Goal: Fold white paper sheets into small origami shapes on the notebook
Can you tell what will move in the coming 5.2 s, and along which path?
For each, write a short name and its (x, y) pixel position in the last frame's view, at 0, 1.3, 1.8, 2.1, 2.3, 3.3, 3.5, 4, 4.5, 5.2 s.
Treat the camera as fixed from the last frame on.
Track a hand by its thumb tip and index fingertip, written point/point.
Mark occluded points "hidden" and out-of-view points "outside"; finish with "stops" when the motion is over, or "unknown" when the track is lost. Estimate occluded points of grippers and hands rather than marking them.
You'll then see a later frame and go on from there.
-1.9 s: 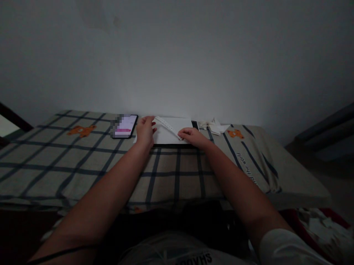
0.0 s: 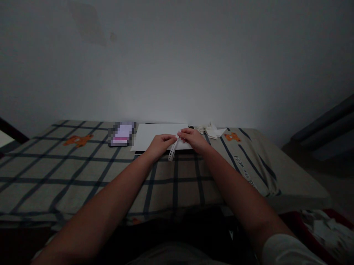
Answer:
narrow perforated paper strip: (174, 146) (184, 136) (187, 134) (187, 134) (187, 134) (188, 132) (188, 131) (177, 141) stops
left hand: (178, 138)/(179, 140) (182, 145)/(181, 146) (182, 147)/(181, 147) (182, 148)/(183, 145) (182, 147)/(182, 146) (181, 144)/(184, 142) (180, 144)/(184, 142) (177, 138)/(175, 128) (176, 138)/(172, 126) (176, 137)/(172, 127)

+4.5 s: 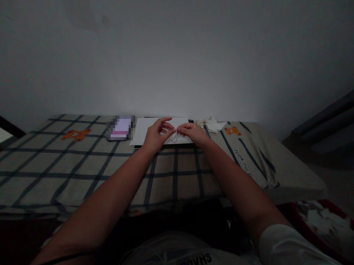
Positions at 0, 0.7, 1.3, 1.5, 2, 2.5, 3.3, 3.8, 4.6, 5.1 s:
narrow perforated paper strip: (175, 135) (176, 136) (175, 135) (175, 136) (178, 130) (179, 129) (179, 128) (175, 130) (175, 131) (177, 132)
left hand: (176, 131)/(172, 120) (175, 131)/(171, 120) (176, 133)/(173, 125) (176, 134)/(174, 125) (178, 139)/(177, 130) (179, 138)/(177, 128) (177, 133)/(180, 131) (175, 131)/(175, 124) (175, 130)/(173, 123) (177, 132)/(176, 135)
right hand: (178, 129)/(176, 131) (178, 130)/(175, 131) (177, 129)/(176, 130) (178, 129)/(176, 129) (181, 124)/(180, 125) (183, 122)/(182, 123) (182, 124)/(180, 125) (178, 129)/(175, 129) (178, 128)/(175, 131) (180, 126)/(177, 129)

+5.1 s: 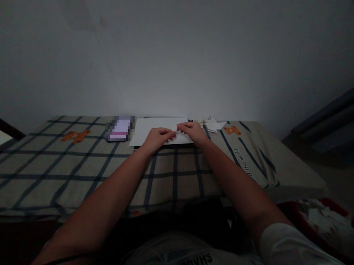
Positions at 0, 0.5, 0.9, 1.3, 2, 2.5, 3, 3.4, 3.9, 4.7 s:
narrow perforated paper strip: (176, 132) (177, 132) (176, 132) (175, 133) (173, 132) (174, 132) (175, 133) (173, 131) (173, 130) (200, 126)
left hand: (176, 132)/(176, 135) (177, 133)/(176, 136) (175, 134)/(175, 137) (174, 133)/(175, 137) (172, 131)/(173, 133) (174, 132)/(174, 134) (175, 134)/(175, 134) (172, 130)/(172, 131) (173, 130)/(172, 130) (173, 143)/(173, 138)
right hand: (179, 126)/(177, 129) (178, 127)/(177, 129) (178, 128)/(177, 130) (177, 129)/(175, 130) (175, 133)/(172, 133) (177, 129)/(175, 129) (177, 132)/(175, 133) (174, 132)/(174, 131) (175, 132)/(174, 131) (202, 128)/(200, 128)

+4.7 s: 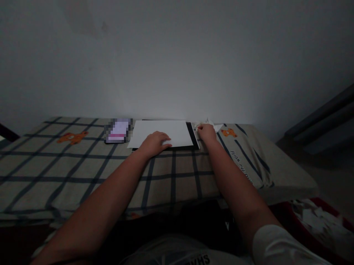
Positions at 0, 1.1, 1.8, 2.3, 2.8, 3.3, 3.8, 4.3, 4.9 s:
white lined paper sheet: (161, 132) (165, 130) (166, 132) (167, 129) (167, 134) (167, 138) (171, 133) (170, 136) (168, 138)
left hand: (171, 145)/(171, 140) (162, 128)/(160, 122) (166, 129)/(143, 109) (163, 127)/(149, 110) (155, 120)/(154, 114) (154, 120)/(156, 119) (162, 129)/(163, 127) (157, 122)/(162, 125) (159, 125)/(161, 125)
right hand: (200, 130)/(198, 130) (184, 127)/(183, 127) (180, 126)/(178, 125) (181, 124)/(179, 122) (187, 119)/(182, 123) (178, 130)/(177, 131) (183, 125)/(182, 128) stops

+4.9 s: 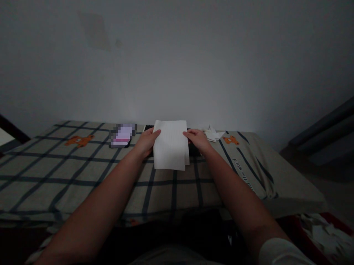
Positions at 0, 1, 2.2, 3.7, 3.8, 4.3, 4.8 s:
white lined paper sheet: (171, 144) (175, 146) (174, 159) (177, 147) (178, 146) stops
left hand: (163, 131)/(164, 130) (163, 131)/(163, 133) (168, 137)/(170, 139) (161, 128)/(163, 130) (160, 129)/(162, 129) (158, 127)/(158, 127) (162, 130)/(164, 132)
right hand: (184, 133)/(185, 137) (187, 131)/(186, 134) (179, 139)/(179, 141) (186, 131)/(185, 133) (187, 130)/(185, 133) (186, 130)/(185, 133) (189, 129)/(188, 131)

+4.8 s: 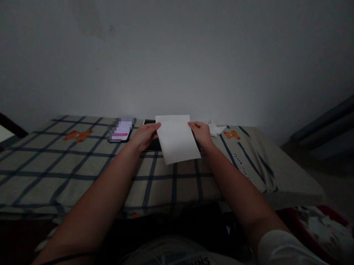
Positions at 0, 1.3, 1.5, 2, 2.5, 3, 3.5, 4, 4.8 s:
white lined paper sheet: (177, 138) (177, 134) (179, 133) (173, 129) (171, 126) (172, 125) (171, 121) (173, 118) (172, 117)

